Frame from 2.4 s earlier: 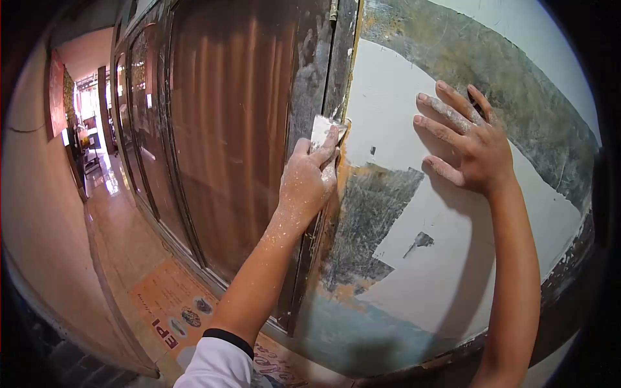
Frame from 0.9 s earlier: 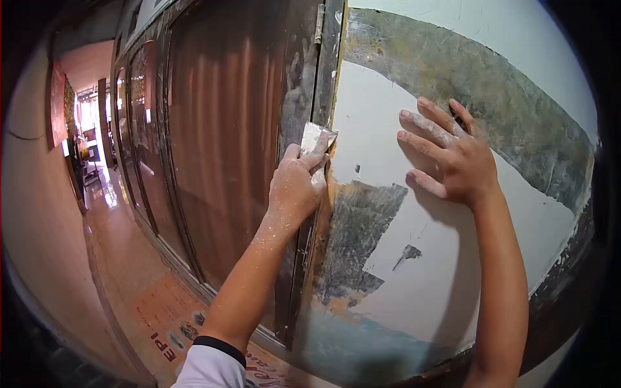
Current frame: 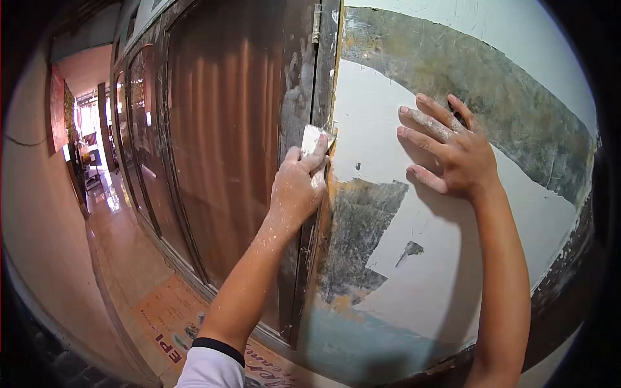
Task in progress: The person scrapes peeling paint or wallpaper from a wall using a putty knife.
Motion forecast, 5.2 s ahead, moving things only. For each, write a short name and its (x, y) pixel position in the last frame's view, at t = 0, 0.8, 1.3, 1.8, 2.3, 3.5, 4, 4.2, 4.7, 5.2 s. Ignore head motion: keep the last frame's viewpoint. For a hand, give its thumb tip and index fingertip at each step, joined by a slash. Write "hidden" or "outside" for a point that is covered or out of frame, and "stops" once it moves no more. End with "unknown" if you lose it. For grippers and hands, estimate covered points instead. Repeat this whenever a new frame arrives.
metal putty knife: (315, 144) (317, 140) (316, 135) (316, 132) (318, 124) (320, 102) (320, 98) (320, 100) (318, 96) (320, 89)
left hand: (321, 165)/(324, 137) (319, 164)/(323, 135) (319, 158)/(324, 128) (321, 158)/(326, 127) (322, 150)/(327, 120) (321, 128)/(325, 99) (326, 122)/(327, 96) (321, 123)/(326, 96) (324, 114)/(326, 89) (321, 111)/(326, 84)
right hand: (413, 165)/(404, 134) (415, 163)/(404, 133) (414, 162)/(404, 133) (415, 163)/(406, 132) (416, 165)/(404, 131) (414, 169)/(406, 130) (408, 150)/(403, 98) (409, 153)/(404, 102) stops

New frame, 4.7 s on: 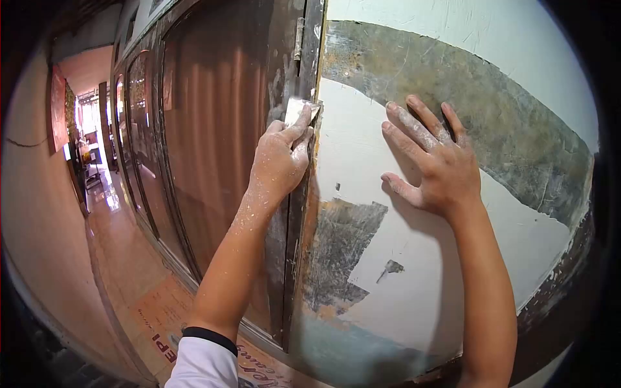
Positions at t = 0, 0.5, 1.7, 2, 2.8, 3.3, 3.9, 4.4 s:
metal putty knife: (300, 115) (302, 108) (305, 107) (305, 107) (310, 81) (298, 144) (297, 213) (301, 201)
left hand: (305, 133)/(308, 108) (302, 130)/(309, 102) (309, 132)/(313, 103) (306, 134)/(311, 103) (315, 107)/(320, 81) (304, 165)/(305, 140) (302, 232)/(302, 209) (307, 222)/(307, 196)

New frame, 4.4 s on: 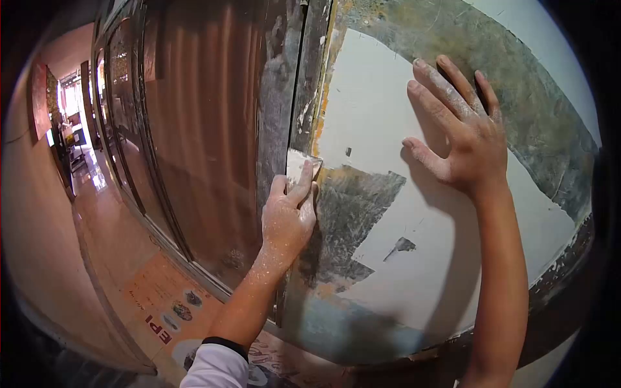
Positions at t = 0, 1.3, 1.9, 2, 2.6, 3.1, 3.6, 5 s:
metal putty knife: (301, 168) (300, 152) (301, 146) (302, 134) (304, 124) (304, 115) (307, 108) (316, 72)
left hand: (308, 192)/(309, 162) (305, 178)/(307, 148) (305, 172)/(307, 140) (308, 165)/(309, 132) (312, 151)/(311, 120) (314, 141)/(311, 110) (316, 132)/(315, 103) (324, 96)/(322, 67)

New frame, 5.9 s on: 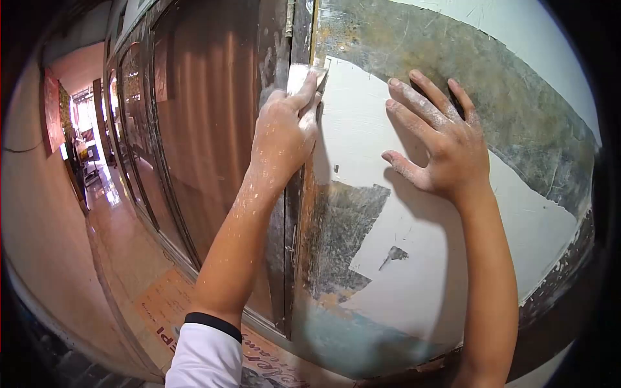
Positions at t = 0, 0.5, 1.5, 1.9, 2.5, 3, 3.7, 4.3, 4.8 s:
metal putty knife: (305, 81) (303, 96) (303, 92) (307, 73) (308, 65) (287, 162) (306, 199) (303, 191) (301, 187)
left hand: (311, 103)/(309, 76) (312, 117)/(310, 93) (312, 113)/(310, 87) (309, 96)/(313, 68) (311, 92)/(314, 62) (296, 183)/(297, 157) (316, 217)/(312, 192) (314, 208)/(308, 184) (311, 206)/(306, 181)

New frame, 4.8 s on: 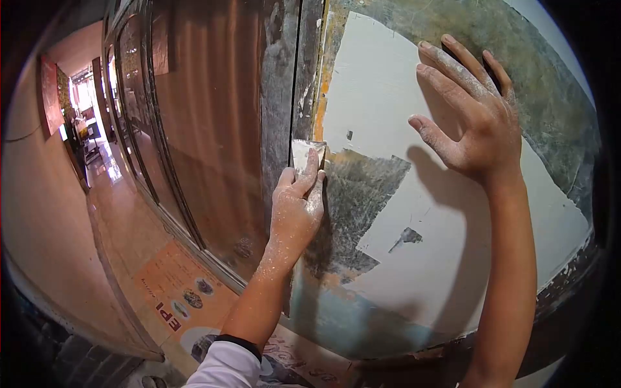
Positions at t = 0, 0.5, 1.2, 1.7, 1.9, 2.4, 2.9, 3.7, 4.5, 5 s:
metal putty knife: (308, 156) (306, 143) (306, 121) (308, 115) (309, 103) (310, 90) (314, 82) (318, 51) (330, 13) (302, 139)
left hand: (318, 178)/(314, 149) (315, 166)/(313, 136) (314, 147)/(315, 117) (316, 139)/(316, 109) (316, 133)/(317, 101) (319, 119)/(321, 86) (323, 110)/(323, 79) (327, 80)/(327, 49) (335, 42)/(342, 14) (311, 164)/(313, 132)

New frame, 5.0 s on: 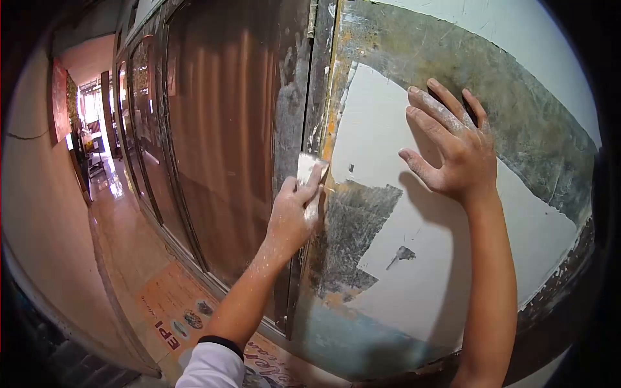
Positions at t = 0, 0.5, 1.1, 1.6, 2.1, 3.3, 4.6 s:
metal putty knife: (310, 171) (316, 188) (317, 181) (317, 169) (319, 154) (324, 129) (333, 97)
left hand: (318, 192)/(320, 165) (327, 206)/(322, 183) (327, 198)/(323, 174) (325, 189)/(323, 165) (328, 176)/(326, 150) (332, 153)/(330, 126) (342, 120)/(338, 95)

